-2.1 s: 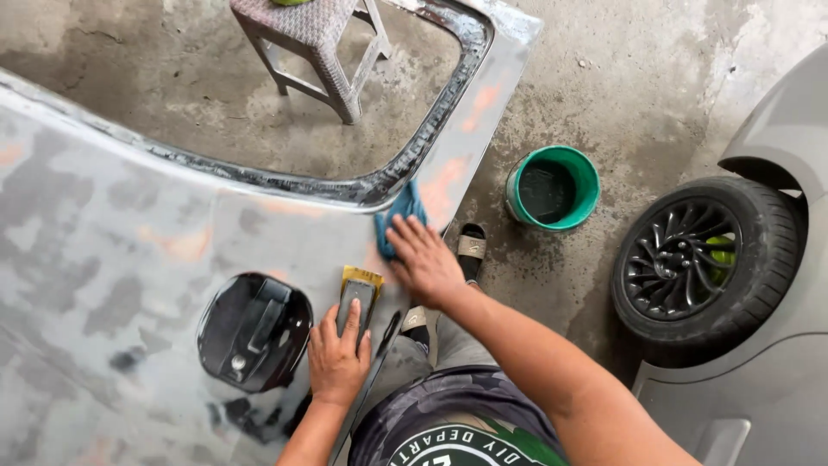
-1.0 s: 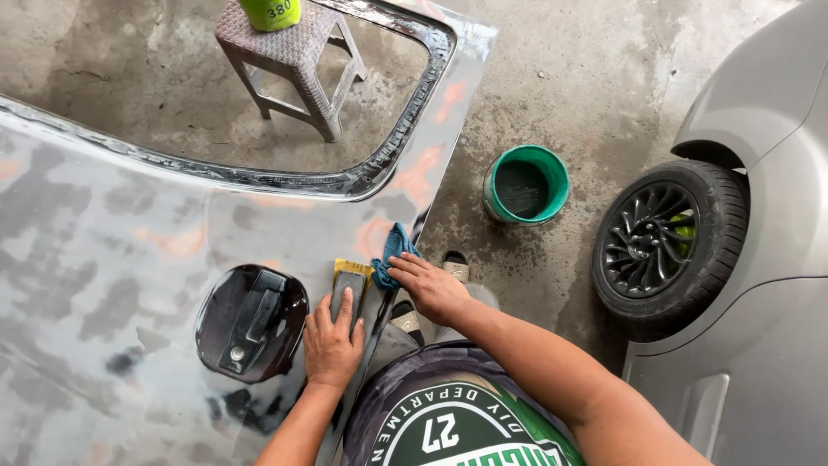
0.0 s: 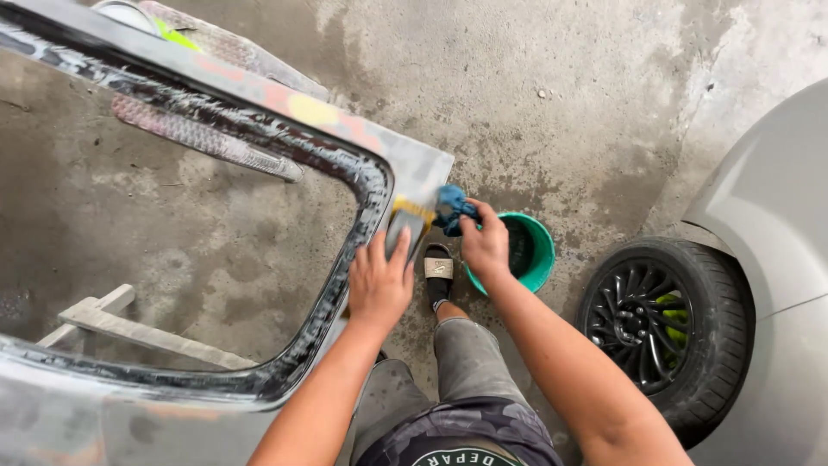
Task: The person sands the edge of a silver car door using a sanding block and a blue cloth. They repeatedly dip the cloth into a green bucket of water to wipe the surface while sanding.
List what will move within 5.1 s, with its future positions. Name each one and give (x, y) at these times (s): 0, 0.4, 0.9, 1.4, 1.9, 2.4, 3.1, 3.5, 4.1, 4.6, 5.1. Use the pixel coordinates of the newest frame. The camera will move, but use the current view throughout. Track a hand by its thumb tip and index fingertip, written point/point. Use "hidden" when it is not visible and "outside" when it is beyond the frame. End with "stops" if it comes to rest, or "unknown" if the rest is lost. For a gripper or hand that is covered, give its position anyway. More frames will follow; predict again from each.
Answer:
grey sanding block with yellow sandpaper: (404, 234) (433, 183) (451, 142) (438, 132) (435, 155) (436, 190) (452, 139) (410, 244) (422, 194) (423, 183) (423, 185)
blue cloth: (454, 210) (468, 215) (473, 226) (466, 221) (465, 219) (468, 223) (469, 220) (468, 222) (448, 206) (439, 225) (448, 214)
left hand: (410, 265)/(405, 227) (434, 218)/(435, 180) (451, 178)/(454, 141) (442, 166)/(441, 126) (437, 192)/(436, 151) (438, 225)/(438, 184) (450, 172)/(454, 136) (414, 280)/(415, 241) (427, 226)/(426, 187) (424, 219)/(425, 178) (420, 212)/(420, 173)
right hand: (462, 219)/(463, 201) (484, 204)/(478, 200) (492, 216)/(482, 211) (487, 207)/(479, 206) (482, 203)/(476, 208) (487, 210)/(480, 214) (489, 205)/(482, 209) (486, 199)/(479, 199) (436, 227)/(453, 199) (440, 235)/(440, 213) (444, 233)/(441, 213)

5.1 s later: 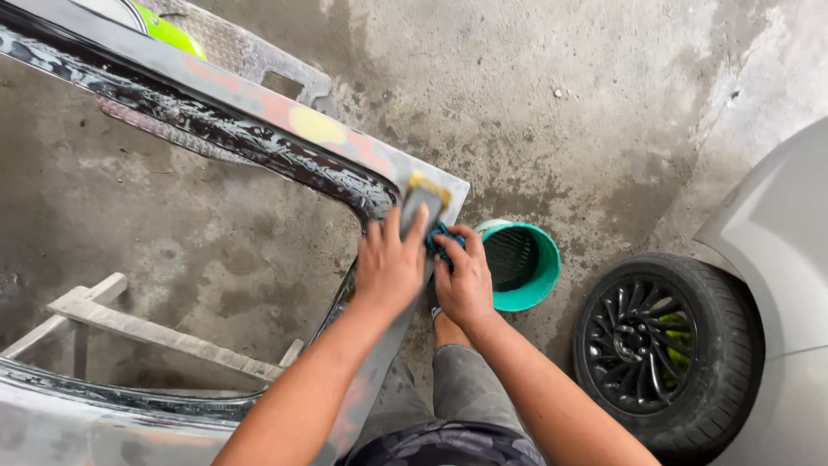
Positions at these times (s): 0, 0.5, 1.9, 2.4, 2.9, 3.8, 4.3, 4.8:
grey sanding block with yellow sandpaper: (420, 211) (440, 210) (407, 204) (378, 282) (414, 249) (336, 372) (283, 424) (282, 440)
blue cloth: (445, 242) (477, 243) (440, 230) (438, 241) (475, 253) (422, 182) (356, 373) (338, 345)
left hand: (416, 239)/(417, 199) (434, 250)/(443, 209) (410, 242)/(406, 203) (379, 324)/(377, 287) (412, 288)/(415, 249) (343, 410)/(330, 375) (300, 449)/(280, 425) (297, 465)/(280, 442)
right hand: (440, 262)/(437, 240) (486, 235)/(485, 220) (439, 253)/(446, 225) (442, 257)/(444, 232) (485, 251)/(484, 230) (396, 213)/(417, 170) (333, 406)/(334, 368) (348, 357)/(351, 324)

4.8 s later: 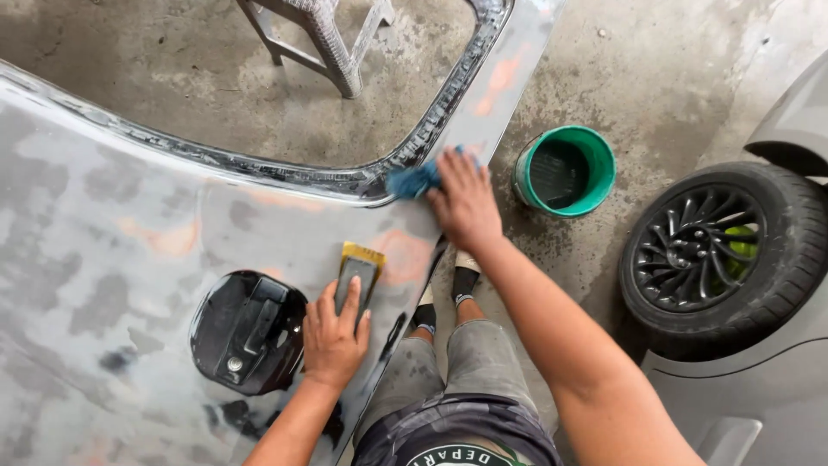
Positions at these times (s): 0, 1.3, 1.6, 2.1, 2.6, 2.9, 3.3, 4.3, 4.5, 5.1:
grey sanding block with yellow sandpaper: (356, 281) (418, 261) (438, 217) (441, 204) (419, 192) (397, 279) (430, 175) (386, 274) (383, 275) (435, 172)
blue cloth: (423, 177) (469, 174) (472, 178) (468, 181) (462, 177) (464, 179) (470, 170) (466, 170) (416, 238) (475, 126)
left hand: (366, 314)/(356, 278) (418, 301)/(418, 261) (436, 252)/(441, 212) (437, 243)/(440, 203) (424, 228)/(421, 187) (399, 307)/(402, 269) (429, 214)/(431, 175) (391, 310)/(388, 270) (388, 312)/(386, 272) (441, 207)/(436, 167)
right hand: (431, 191)/(439, 153) (477, 216)/(464, 183) (486, 212)/(469, 179) (481, 211)/(468, 177) (476, 209)/(460, 181) (478, 216)/(464, 182) (476, 220)/(464, 184) (464, 185)/(470, 158) (423, 275)/(414, 245) (483, 151)/(488, 122)

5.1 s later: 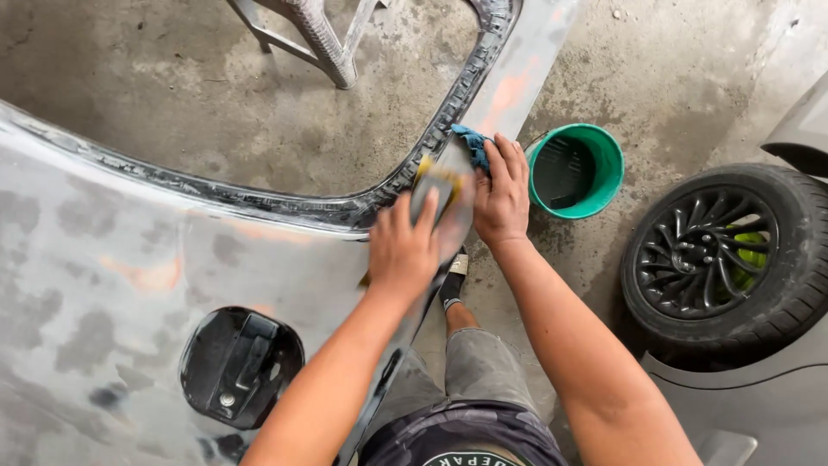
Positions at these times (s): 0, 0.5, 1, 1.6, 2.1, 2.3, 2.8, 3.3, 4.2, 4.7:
grey sanding block with yellow sandpaper: (431, 198) (425, 219) (421, 218) (405, 265) (445, 226) (439, 275) (459, 251) (470, 239) (350, 320) (352, 330)
blue cloth: (475, 146) (494, 128) (484, 129) (475, 182) (471, 257) (485, 262) (495, 283) (502, 277) (389, 296) (450, 302)
left hand: (437, 234)/(432, 193) (428, 257)/(427, 217) (429, 252)/(427, 211) (408, 305)/(407, 263) (446, 255)/(446, 216) (433, 308)/(442, 269) (449, 280)/(459, 245) (463, 264)/(474, 228) (367, 353)/(347, 317) (371, 358)/(351, 322)
right hand: (483, 173)/(489, 143) (498, 151)/(503, 121) (490, 156)/(495, 122) (473, 220)/(484, 180) (474, 285)/(476, 255) (486, 274)/(494, 247) (493, 289)/(500, 262) (516, 279)/(518, 258) (415, 346)/(387, 322) (470, 316)/(465, 302)

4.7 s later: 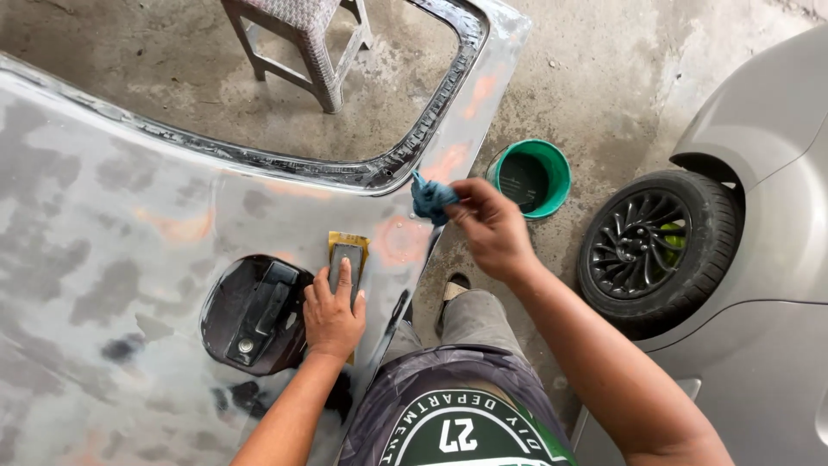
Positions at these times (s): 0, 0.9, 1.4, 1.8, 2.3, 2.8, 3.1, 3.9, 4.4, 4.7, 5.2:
grey sanding block with yellow sandpaper: (344, 268) (348, 265) (347, 262) (361, 263) (421, 176) (438, 174) (417, 234) (450, 174) (445, 165) (409, 248) (416, 238)
blue cloth: (433, 198) (377, 263) (413, 173) (395, 229) (446, 135) (456, 134) (450, 140) (454, 139) stops
left hand: (361, 295)/(344, 259) (363, 292)/(346, 257) (362, 292)/(346, 255) (369, 295)/(360, 259) (422, 212)/(421, 173) (436, 206)/(441, 171) (414, 266)/(420, 229) (443, 209)/(452, 176) (436, 197)/(445, 167) (399, 278)/(411, 248) (406, 260)/(421, 228)
right hand: (450, 209)/(446, 197) (378, 283)/(380, 251) (410, 193)/(419, 158) (405, 238)/(399, 214) (456, 141)/(455, 121) (465, 146)/(457, 130) (459, 156)/(449, 137) (471, 149)/(456, 136) (471, 149)/(459, 137) (470, 152)/(461, 134) (470, 158)/(463, 135)

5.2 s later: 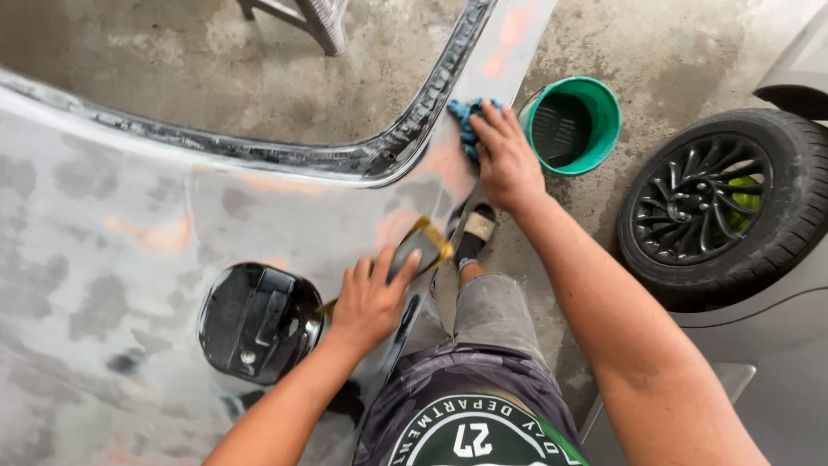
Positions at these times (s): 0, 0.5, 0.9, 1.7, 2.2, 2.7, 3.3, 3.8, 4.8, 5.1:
grey sanding block with yellow sandpaper: (413, 255) (427, 231) (441, 167) (415, 242) (423, 253) (409, 257) (413, 231) (421, 244) (390, 287) (311, 249)
blue cloth: (470, 124) (472, 122) (469, 126) (469, 127) (465, 135) (466, 132) (466, 132) (466, 131) (461, 103) (356, 253)
left hand: (402, 278)/(418, 245) (413, 264)/(428, 230) (436, 203)/(444, 167) (411, 276)/(420, 242) (418, 282)/(425, 250) (408, 290)/(414, 255) (411, 261)/(417, 227) (417, 275)/(424, 242) (390, 319)/(392, 285) (337, 279)/(308, 246)
right hand: (482, 147)/(473, 117) (485, 146)/(475, 116) (482, 149)/(473, 122) (479, 150)/(472, 124) (477, 155)/(468, 130) (479, 154)/(469, 127) (477, 153)/(469, 126) (477, 152)/(469, 126) (469, 121)/(465, 89) (374, 281)/(349, 253)

